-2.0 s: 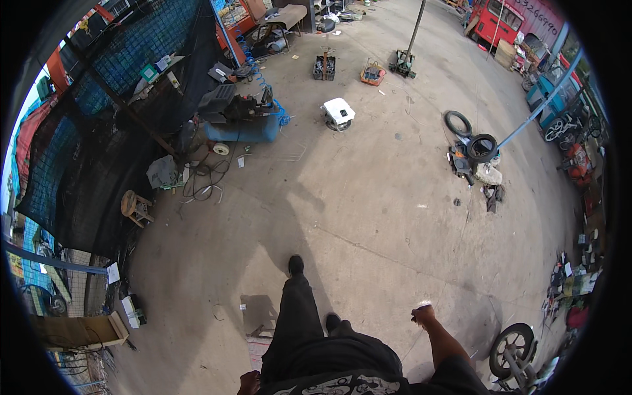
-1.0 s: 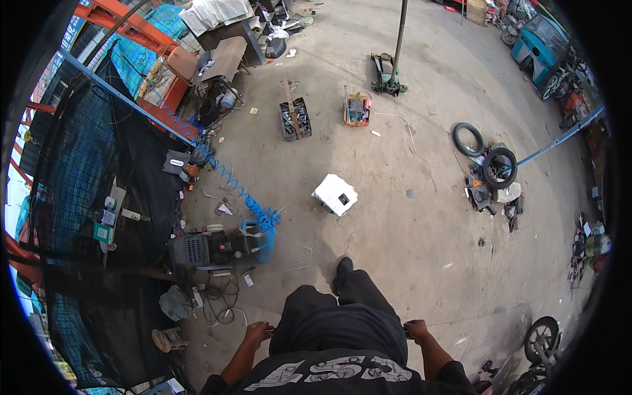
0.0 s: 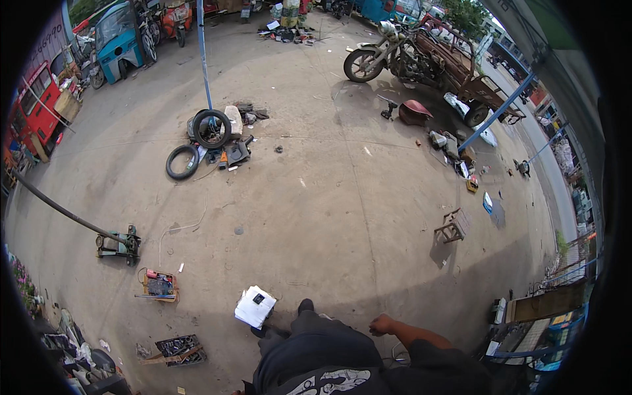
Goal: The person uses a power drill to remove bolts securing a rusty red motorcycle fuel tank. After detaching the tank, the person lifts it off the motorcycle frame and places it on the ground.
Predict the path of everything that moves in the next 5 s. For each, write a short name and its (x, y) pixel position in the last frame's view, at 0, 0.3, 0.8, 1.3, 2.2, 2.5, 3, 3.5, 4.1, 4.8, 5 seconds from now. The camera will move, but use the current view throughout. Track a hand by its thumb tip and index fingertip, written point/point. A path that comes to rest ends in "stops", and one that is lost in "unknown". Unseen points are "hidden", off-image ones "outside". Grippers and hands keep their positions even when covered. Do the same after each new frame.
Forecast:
left hand: (235, 364)/(239, 364) (241, 346)/(245, 346) (235, 340)/(237, 341) (223, 325)/(225, 325) (217, 245)/(214, 247) (260, 242)/(254, 246) (281, 195)/(280, 195) (310, 165)/(308, 169) (359, 123)/(356, 127) (403, 128)/(401, 133) (405, 126)/(403, 130)
right hand: (369, 325)/(369, 329) (371, 318)/(370, 321) (375, 334)/(373, 336) (363, 344)/(362, 343) (373, 286)/(370, 288) (393, 257)/(390, 259) (402, 259)/(401, 259) (415, 225)/(413, 226) (433, 204)/(433, 206) (458, 196)/(458, 196) (462, 189)/(462, 188)

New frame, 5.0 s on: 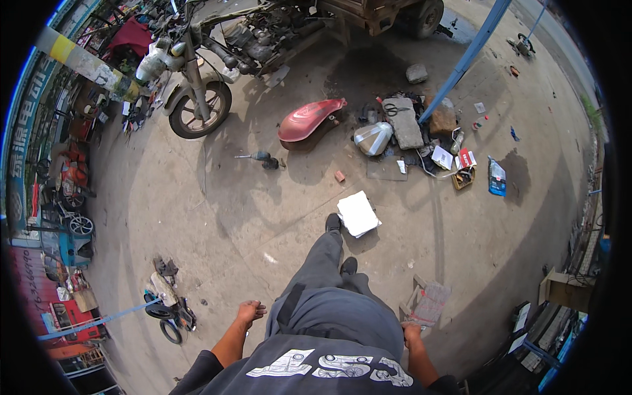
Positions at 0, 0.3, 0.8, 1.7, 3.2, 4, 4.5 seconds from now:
left hand: (257, 301)/(261, 303) (265, 275)/(269, 279) (264, 261)/(268, 265) (361, 289)/(363, 291) (349, 323)/(352, 319) (309, 348)/(311, 344) (246, 384)/(249, 380)
right hand: (402, 324)/(400, 326) (410, 310)/(408, 310) (429, 282)/(424, 282) (470, 203)/(470, 205) (370, 172)/(372, 173) (212, 261)/(216, 259) (185, 296)/(188, 292)

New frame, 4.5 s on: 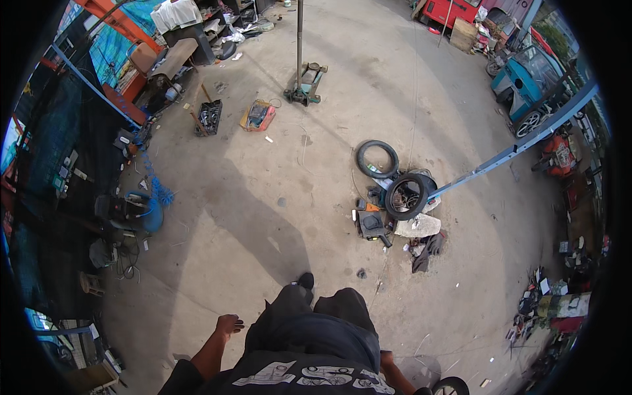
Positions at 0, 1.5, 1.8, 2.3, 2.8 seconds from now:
left hand: (236, 316)/(239, 317) (316, 53)/(316, 58) (320, 41)/(323, 45) (329, 19)/(331, 20) (335, 3)/(336, 5)
right hand: (375, 353)/(374, 355) (400, 80)/(400, 81) (402, 53)/(402, 53) (396, 31)/(396, 30) (389, 13)/(389, 12)

